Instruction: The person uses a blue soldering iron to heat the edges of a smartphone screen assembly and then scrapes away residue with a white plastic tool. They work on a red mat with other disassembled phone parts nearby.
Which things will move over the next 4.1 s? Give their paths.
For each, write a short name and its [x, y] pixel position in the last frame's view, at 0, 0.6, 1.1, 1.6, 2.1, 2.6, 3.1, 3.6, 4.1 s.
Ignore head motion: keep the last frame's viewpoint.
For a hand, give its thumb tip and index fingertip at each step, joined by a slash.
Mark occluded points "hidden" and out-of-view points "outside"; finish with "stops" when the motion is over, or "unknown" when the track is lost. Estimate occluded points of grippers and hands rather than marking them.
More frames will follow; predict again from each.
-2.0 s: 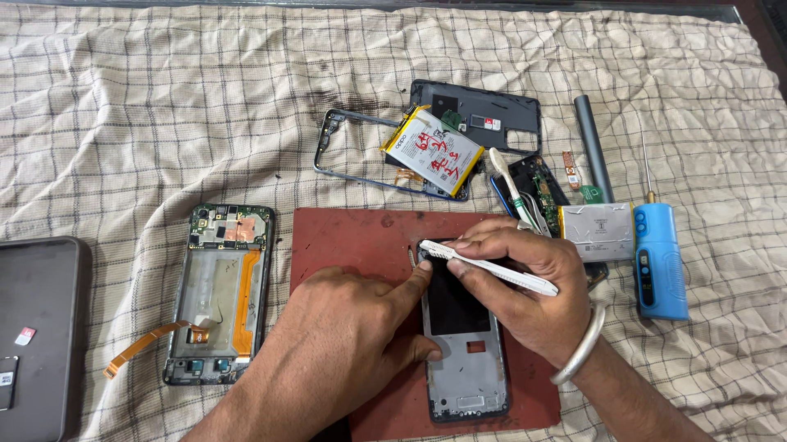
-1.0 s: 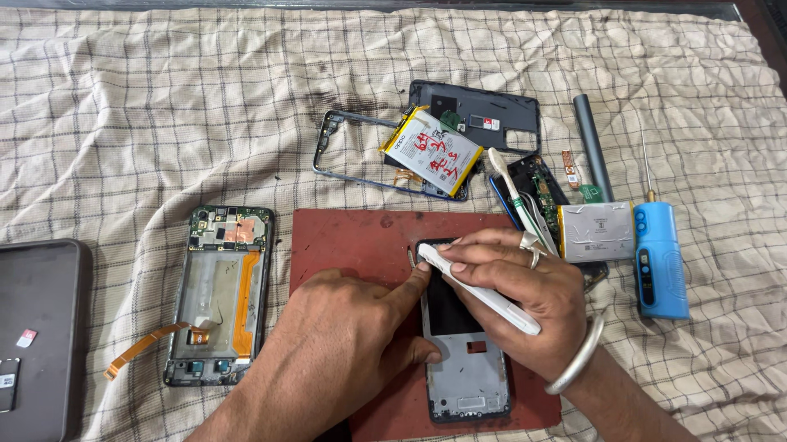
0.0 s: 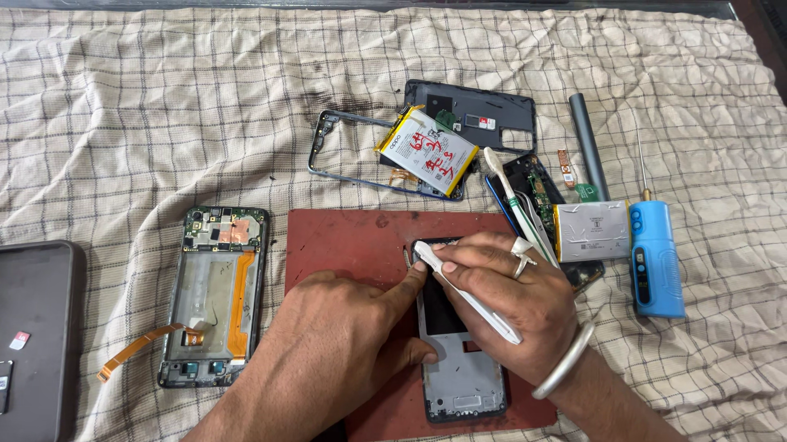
white plastic brush tool: [467, 292] [478, 295] [491, 302] [498, 297] [508, 295] stops
left hand: [423, 358]/[412, 272] [423, 356]/[413, 274] [424, 356]/[412, 276] [438, 333]/[430, 271] stops
right hand: [446, 285]/[445, 272] [457, 281]/[458, 270] [466, 287]/[471, 273] [479, 288]/[480, 270] [488, 277]/[492, 266] [486, 282]/[489, 269] stops

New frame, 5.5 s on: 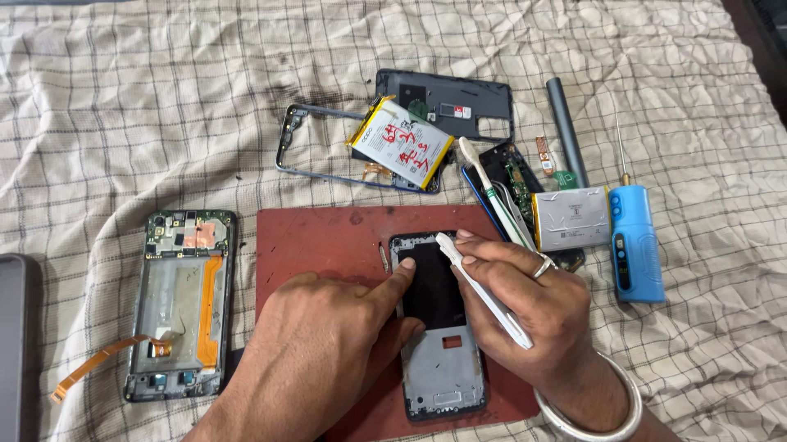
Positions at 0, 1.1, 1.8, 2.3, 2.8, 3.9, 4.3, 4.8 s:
white plastic brush tool: [483, 291] [487, 295] [483, 299] [484, 296] [490, 297] [569, 306] [522, 292] [533, 335]
left hand: [411, 331]/[406, 270] [414, 331]/[406, 272] [414, 331]/[405, 272] [415, 330]/[408, 270] [414, 330]/[406, 270] [423, 340]/[415, 281] [424, 311]/[399, 242] [405, 263]/[388, 240]
right hand: [461, 271]/[462, 260] [465, 271]/[461, 255] [463, 279]/[460, 261] [463, 276]/[463, 259] [472, 274]/[474, 258] [503, 261]/[531, 248] [506, 300]/[523, 288] [464, 368]/[465, 359]

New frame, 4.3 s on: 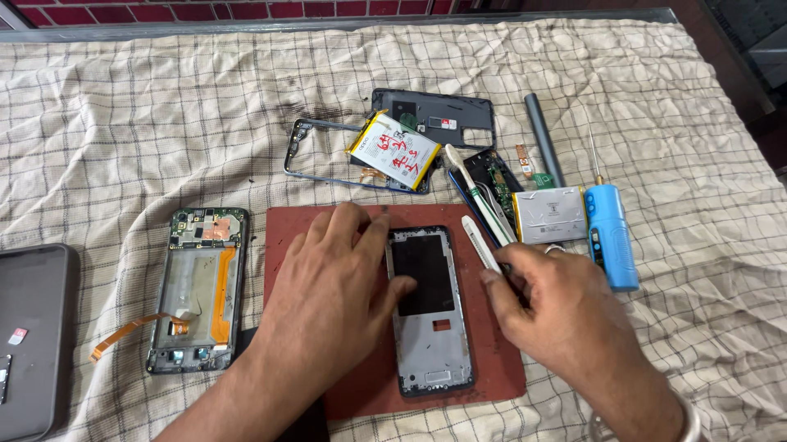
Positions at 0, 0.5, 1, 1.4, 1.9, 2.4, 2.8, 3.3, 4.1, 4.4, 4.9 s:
white plastic brush tool: [486, 252] [480, 268] stops
phone midframe with black and gray panel: [429, 311] [424, 296] [413, 274] [403, 294] [409, 290] [408, 289] [406, 288] [405, 289] [399, 281] [397, 282] [352, 299]
blue phone back cover with gray inside: [434, 118] [434, 118] [434, 118] [434, 118] [431, 113] [438, 93] [448, 85] [478, 64] [516, 185] [473, 214] [397, 271]
left hand: [406, 284]/[383, 222] [388, 240]/[374, 222] [321, 229]/[369, 243] [346, 262]/[364, 251] [352, 259]/[369, 246] [353, 261]/[368, 245] [353, 260]/[370, 239] [354, 262]/[366, 241] [345, 267]/[354, 230] [337, 267]/[351, 230] [312, 237]/[342, 245]
right hand: [487, 280]/[503, 270] [446, 337]/[448, 331] [438, 337]/[435, 298] [476, 198]/[475, 185] [467, 133]/[463, 88] [476, 94]/[478, 65] [487, 88]/[495, 69] [521, 53]/[528, 46] [540, 123]/[508, 109] [489, 173]/[463, 146] [338, 336]/[374, 235]

